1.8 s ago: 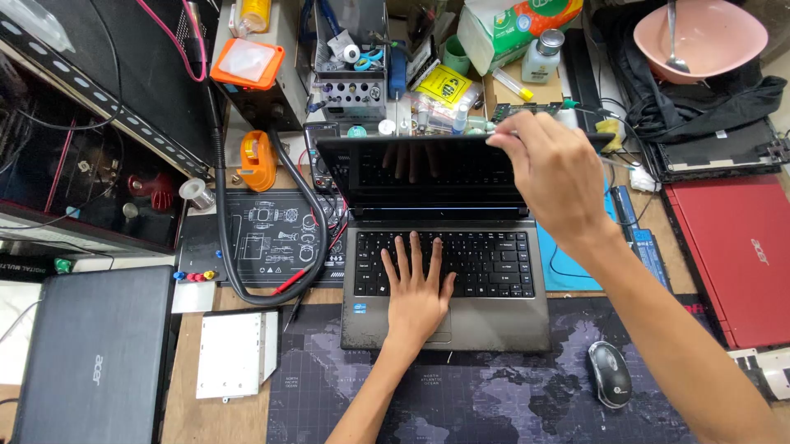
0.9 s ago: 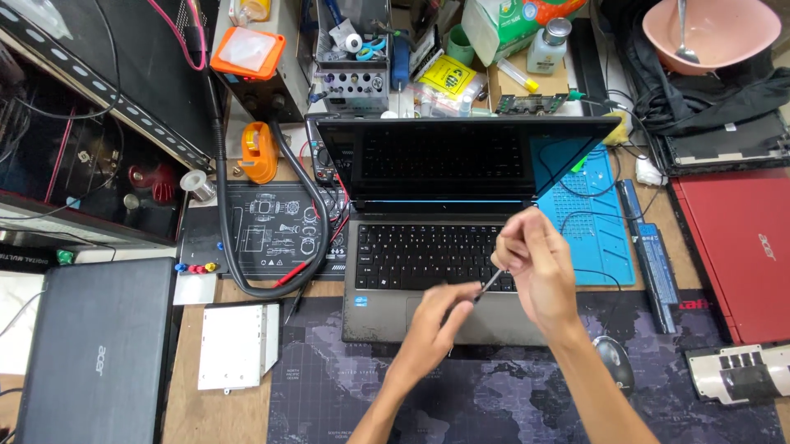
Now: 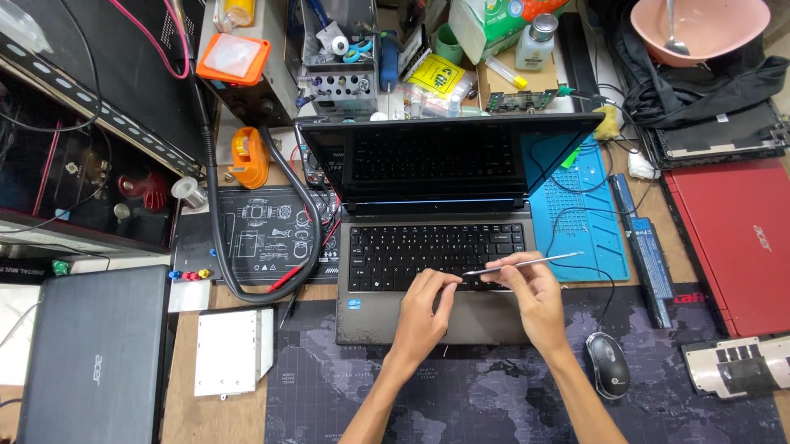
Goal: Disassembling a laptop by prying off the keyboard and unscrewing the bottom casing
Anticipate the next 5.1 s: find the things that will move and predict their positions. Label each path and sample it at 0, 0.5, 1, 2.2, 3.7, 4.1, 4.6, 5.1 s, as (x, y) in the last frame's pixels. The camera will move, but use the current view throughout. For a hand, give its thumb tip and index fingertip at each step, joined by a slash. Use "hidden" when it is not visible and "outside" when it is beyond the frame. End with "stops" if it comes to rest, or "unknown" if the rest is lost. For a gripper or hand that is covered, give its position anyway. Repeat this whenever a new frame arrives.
thin metal pry tool: (522, 264) (537, 266) (547, 254) (512, 238) (514, 199) (515, 200) stops
left hand: (452, 286)/(461, 285) (451, 293)/(460, 291) (452, 249)/(456, 239) (455, 249)/(465, 226) (465, 245)/(454, 223) (465, 246)/(452, 225) (466, 242)/(452, 223) (459, 242)/(451, 228)
right hand: (506, 267)/(499, 265) (519, 264)/(519, 265) (529, 250)/(532, 248) (498, 231)/(491, 231) (492, 209)/(487, 204) (500, 205)/(499, 203) (505, 203)/(504, 203) (507, 204)/(506, 203)

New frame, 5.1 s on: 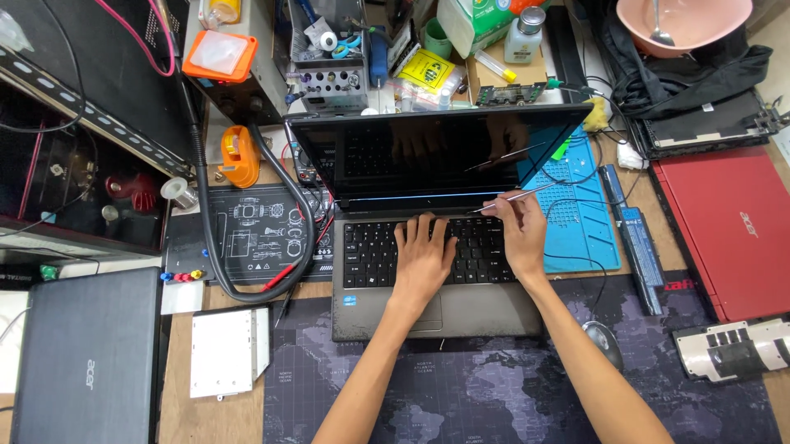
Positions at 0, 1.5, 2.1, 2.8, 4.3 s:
thin metal pry tool: (512, 199) (535, 157) (502, 198) (455, 208) (402, 218)
left hand: (453, 238)/(445, 225) (415, 249)/(400, 227) (408, 251)/(397, 232) (402, 259)/(389, 232) (364, 259)/(369, 230)
right hand: (500, 199)/(499, 198) (511, 160)/(504, 164) (484, 202)/(476, 205) (440, 213)/(438, 208) (393, 217)/(391, 219)

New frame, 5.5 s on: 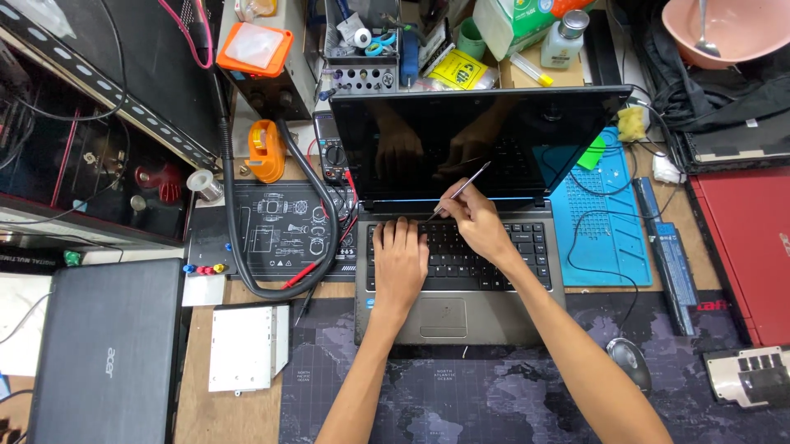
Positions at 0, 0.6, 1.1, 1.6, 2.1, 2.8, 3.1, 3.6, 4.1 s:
thin metal pry tool: (458, 191) (500, 195) (500, 194) (547, 209) (504, 216) (511, 213) (506, 215) (455, 235) (447, 231)
left hand: (424, 236)/(414, 222) (428, 240)/(416, 222) (458, 239)/(446, 222) (460, 237)/(446, 222) (456, 237)/(446, 222) (464, 229)/(450, 227) (466, 229)/(454, 223) (461, 231)/(476, 206) (439, 216)/(454, 188)
right hand: (444, 201)/(442, 199) (486, 202)/(483, 202) (485, 199)/(483, 199) (538, 210)/(525, 210) (504, 227)/(512, 228) (513, 220)/(513, 239) (507, 227)/(514, 234) (467, 243)/(473, 245) (449, 256)/(468, 220)

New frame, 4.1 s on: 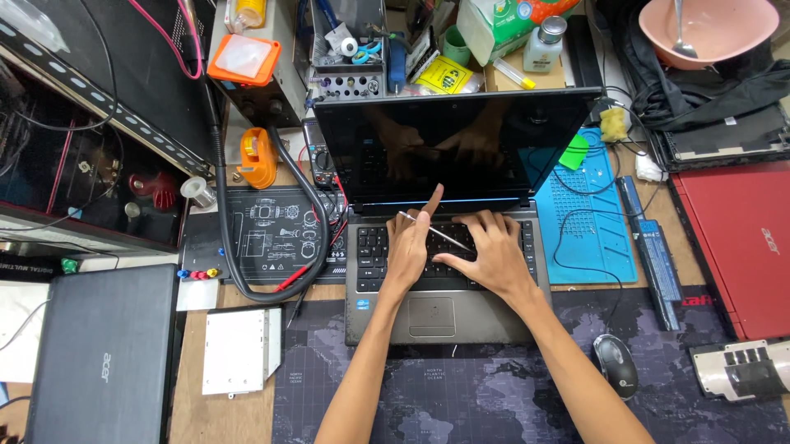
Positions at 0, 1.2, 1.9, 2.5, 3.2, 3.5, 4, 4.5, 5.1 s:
thin metal pry tool: (433, 231) (326, 236) (321, 254) (333, 266) (343, 264) (355, 280) (352, 285) (344, 211) (327, 222)
left hand: (425, 216)/(440, 189) (317, 236)/(330, 220) (351, 235)/(359, 225) (351, 246)/(357, 245) (354, 246)/(364, 242) (363, 258)/(367, 251) (358, 257)/(365, 246) (357, 220)/(361, 222) (327, 218)/(331, 220)

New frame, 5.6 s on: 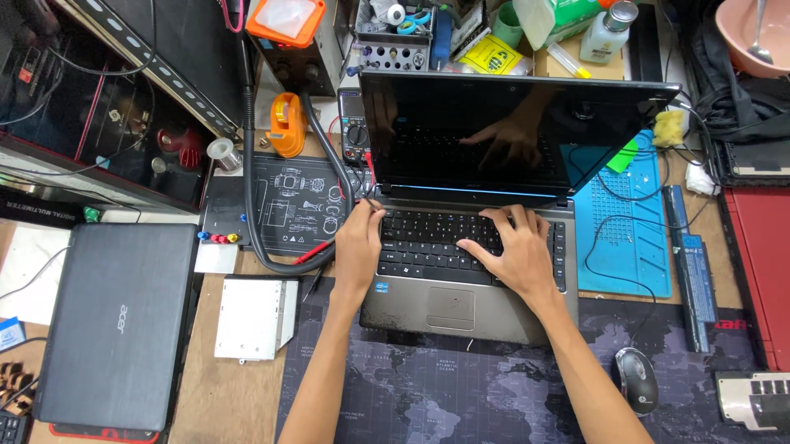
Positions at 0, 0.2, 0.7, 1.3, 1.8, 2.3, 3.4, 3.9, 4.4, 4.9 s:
thin metal pry tool: (374, 205) (385, 204) (389, 198) (363, 196) (338, 204) (320, 215) (363, 223) (456, 263) (523, 301) (543, 289)
black laptop keyboard with silver back: (470, 249) (470, 249) (470, 249) (470, 249) (470, 249) (470, 247) (475, 302) (474, 307) stops
left hand: (382, 211)/(382, 212) (391, 213)/(389, 211) (391, 209)/(390, 210) (377, 205)/(378, 208) (363, 207)/(364, 208) (343, 213)/(347, 213) (373, 222)/(382, 218) (454, 275)/(472, 265) (499, 306)/(489, 306) (466, 288)/(469, 270)
right hand: (464, 242)/(483, 216) (464, 241)/(483, 216) (464, 240)/(484, 216) (464, 240)/(483, 217) (464, 241)/(484, 215) (461, 238)/(482, 214) (485, 337)/(485, 321) (481, 346)/(481, 325) (500, 310)/(491, 294) (540, 290)/(531, 284)

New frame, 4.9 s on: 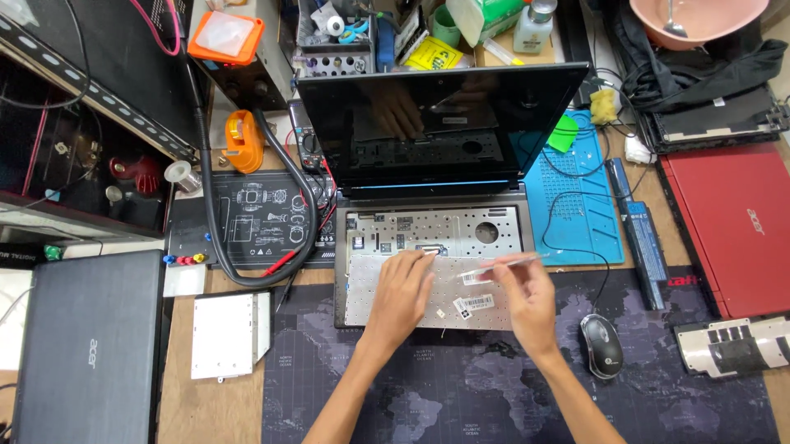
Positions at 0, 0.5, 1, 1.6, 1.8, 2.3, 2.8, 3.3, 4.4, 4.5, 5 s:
thin metal pry tool: (500, 266) (477, 252) (458, 224) (460, 267) (446, 281) (439, 304) (450, 295) (470, 271) (479, 159) (466, 134) (449, 134)
black laptop keyboard with silver back: (439, 294) (439, 294) (439, 294) (439, 294) (439, 294) (439, 294) (439, 294) (438, 301) (440, 265) (440, 262) (439, 257)
left hand: (432, 277)/(434, 259) (435, 285)/(434, 263) (435, 285)/(434, 263) (435, 286)/(434, 264) (435, 285)/(434, 263) (426, 285)/(431, 266) (428, 284)/(431, 267) (428, 290)/(431, 271) (435, 257)/(430, 247) (435, 255)/(430, 243) (438, 268)/(428, 234)
right hand: (497, 268)/(489, 263) (463, 255)/(460, 253) (446, 230)/(444, 224) (454, 268)/(447, 266) (451, 284)/(439, 283) (445, 308)/(437, 310) (456, 302)/(445, 304) (474, 284)/(464, 285) (471, 155)/(482, 167) (459, 132)/(473, 142) (445, 138)/(461, 147)

